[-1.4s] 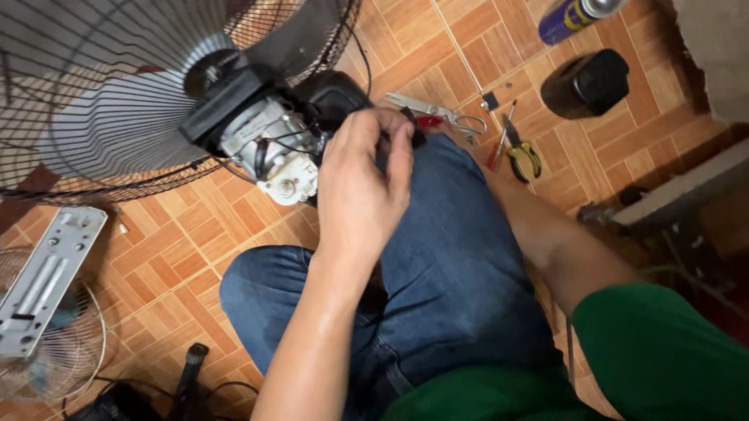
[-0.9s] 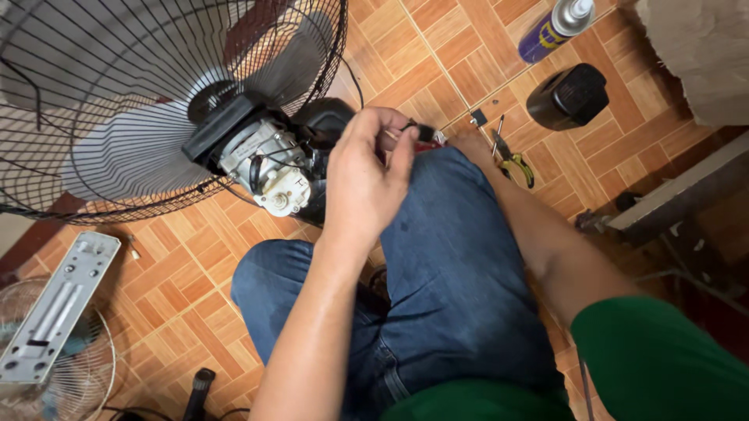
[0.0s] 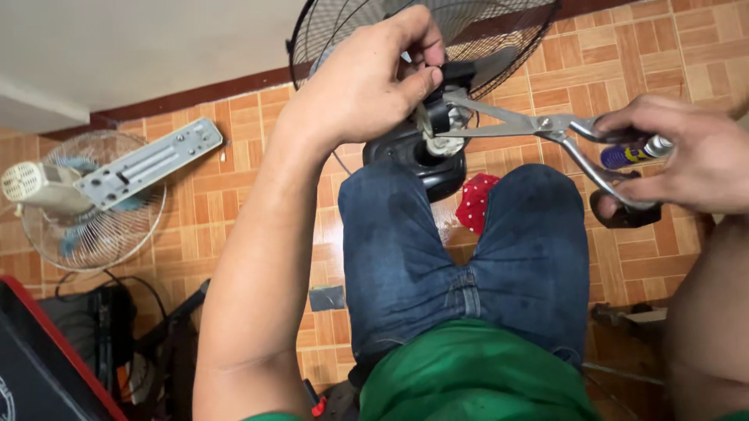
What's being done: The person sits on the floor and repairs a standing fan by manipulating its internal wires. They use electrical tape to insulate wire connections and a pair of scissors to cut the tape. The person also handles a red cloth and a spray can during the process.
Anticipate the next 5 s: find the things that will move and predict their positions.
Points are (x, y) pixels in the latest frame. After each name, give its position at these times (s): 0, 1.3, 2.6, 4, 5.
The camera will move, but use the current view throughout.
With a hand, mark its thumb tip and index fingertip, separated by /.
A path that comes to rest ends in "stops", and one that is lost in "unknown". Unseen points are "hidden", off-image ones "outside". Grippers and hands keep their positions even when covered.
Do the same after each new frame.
metal scissors: (545, 125) (387, 217) (409, 177) (465, 187) (465, 187)
roll of black electrical tape: (437, 118) (386, 217) hidden hidden hidden
strip of black tape: hidden hidden (326, 167) (491, 137) (527, 119)
left hand: (432, 76)/(424, 58) (390, 186)/(386, 182) (317, 170)/(315, 170) (481, 132)/(475, 126) (493, 133)/(476, 129)
right hand: (621, 191)/(602, 128) (487, 227)/(470, 213) (420, 188)/(427, 183) (527, 130)/(523, 106) (545, 119)/(545, 115)

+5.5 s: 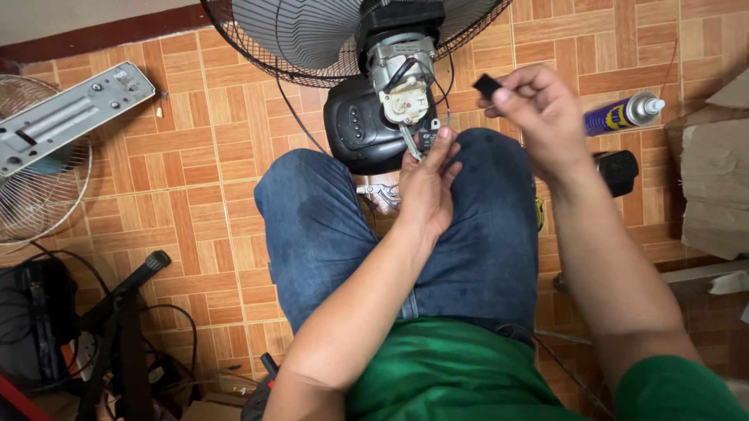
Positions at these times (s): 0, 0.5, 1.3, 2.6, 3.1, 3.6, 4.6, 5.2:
strip of black tape: (487, 85) (464, 76) (446, 111) (431, 113) (436, 115) (436, 115) (435, 107) (435, 118)
black fan capacitor: (428, 137) (437, 141) (398, 139) (404, 125) (406, 121) (403, 120) (404, 120) (396, 117)
left hand: (443, 133)/(438, 135) (453, 146)/(464, 142) (420, 131)/(414, 116) (423, 120)/(419, 108) (419, 116)/(422, 109) (420, 112)/(425, 109) (431, 114)/(418, 97) (425, 113)/(401, 97)
right hand: (501, 93)/(506, 84) (481, 93)/(474, 79) (462, 107)/(468, 100) (439, 122)/(432, 110) (439, 115)/(452, 87) (444, 114)/(445, 105) (445, 102)/(444, 96) (438, 115)/(431, 105)

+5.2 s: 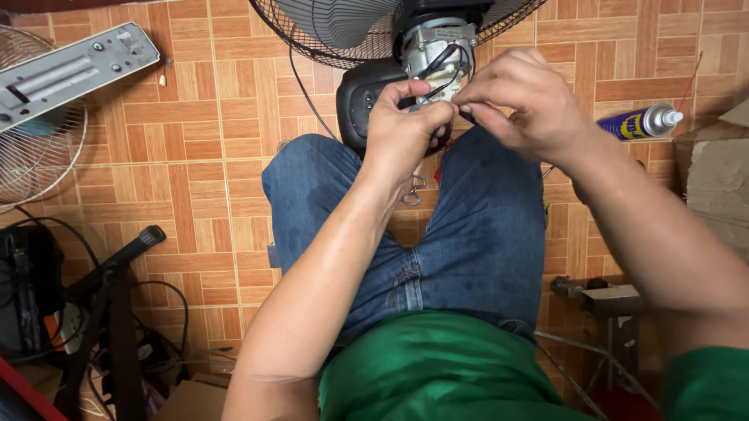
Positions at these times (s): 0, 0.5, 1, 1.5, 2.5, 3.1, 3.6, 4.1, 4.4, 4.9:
strip of black tape: (465, 113) (458, 107) (452, 100) (460, 91) (470, 107) (484, 114) (467, 109) (464, 115) (466, 116) (459, 110)
left hand: (452, 106)/(426, 86) (448, 115)/(427, 87) (455, 110)/(423, 87) (462, 112)/(424, 78) (455, 108)/(419, 68) (448, 111)/(421, 74) (449, 100)/(424, 74) stops
right hand: (467, 110)/(462, 99) (462, 109)/(454, 99) (468, 107)/(459, 109) (477, 105)/(475, 111) (480, 113)/(479, 105) (489, 124)/(495, 114) (472, 116)/(477, 112) (474, 126)/(475, 118) (496, 117)/(485, 98) (477, 103)/(463, 102)

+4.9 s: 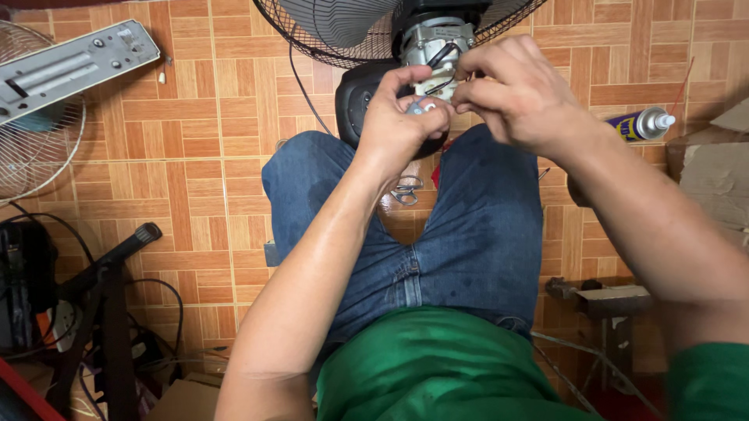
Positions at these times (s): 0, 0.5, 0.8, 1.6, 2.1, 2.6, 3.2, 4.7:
strip of black tape: (456, 110) (449, 103) (445, 99) (443, 94) (472, 111) (460, 116) hidden hidden
right hand: (473, 103)/(460, 101) (471, 117)/(464, 119) (466, 103)/(455, 108) (456, 109)/(458, 90) (477, 110)/(475, 102) (467, 112)/(460, 92) (471, 106)/(465, 111) (474, 124)/(473, 114)

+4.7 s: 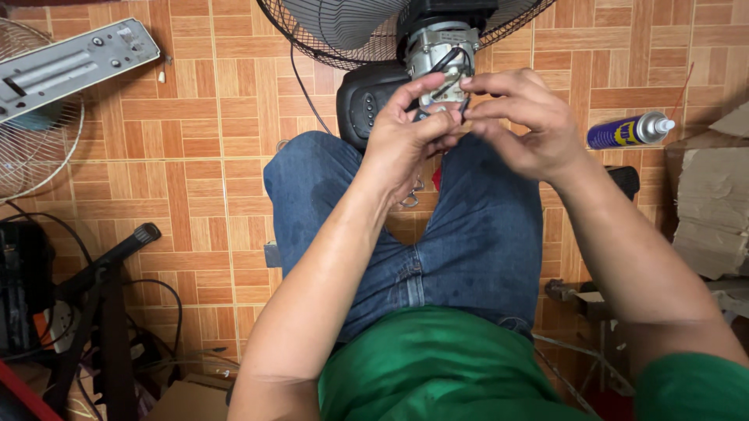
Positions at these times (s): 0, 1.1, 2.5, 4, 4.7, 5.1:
black electric fan: (444, 16) (444, 16) (444, 16) (444, 16) outside outside
black fan capacitor: (431, 112) (433, 120) (435, 118) (436, 128) hidden hidden
left hand: (451, 113)/(439, 78) (464, 122)/(438, 76) (469, 110)/(443, 76) (451, 133)/(419, 103) outside (286, 68)/(290, 71)
right hand: (477, 127)/(476, 118) (472, 103)/(460, 107) (480, 98)/(469, 103) (526, 37)/(518, 45) outside outside

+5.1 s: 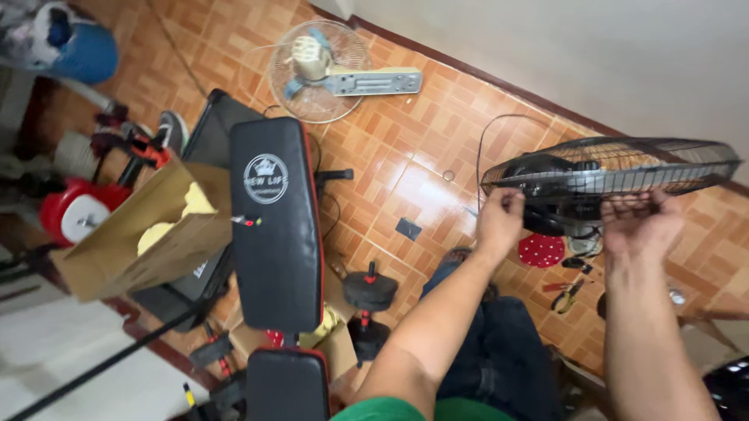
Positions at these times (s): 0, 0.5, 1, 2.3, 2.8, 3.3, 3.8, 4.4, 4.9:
metal scissors: (505, 289) (505, 289) (505, 289) (505, 289) (505, 289) (505, 289) (505, 289) (505, 289) (460, 264)
black electric fan: (585, 189) (509, 226) (502, 330) (478, 345) (497, 278) hidden hidden (413, 177) (413, 177)
black fan capacitor: hidden (524, 283) (540, 382) (487, 389) hidden hidden hidden (428, 181) hidden
left hand: (520, 194)/(518, 193) (445, 248)/(442, 244) (442, 336)/(441, 332) (439, 378)/(440, 371) (436, 378)/(435, 363) (395, 336)/(394, 326) (400, 269)/(400, 263) (437, 245)/(435, 240) (440, 247)/(437, 243)
right hand: (662, 191)/(652, 201) (627, 159)/(608, 176) (624, 313)/(590, 294) (538, 352)/(527, 356) (535, 274)/(521, 273) unknown

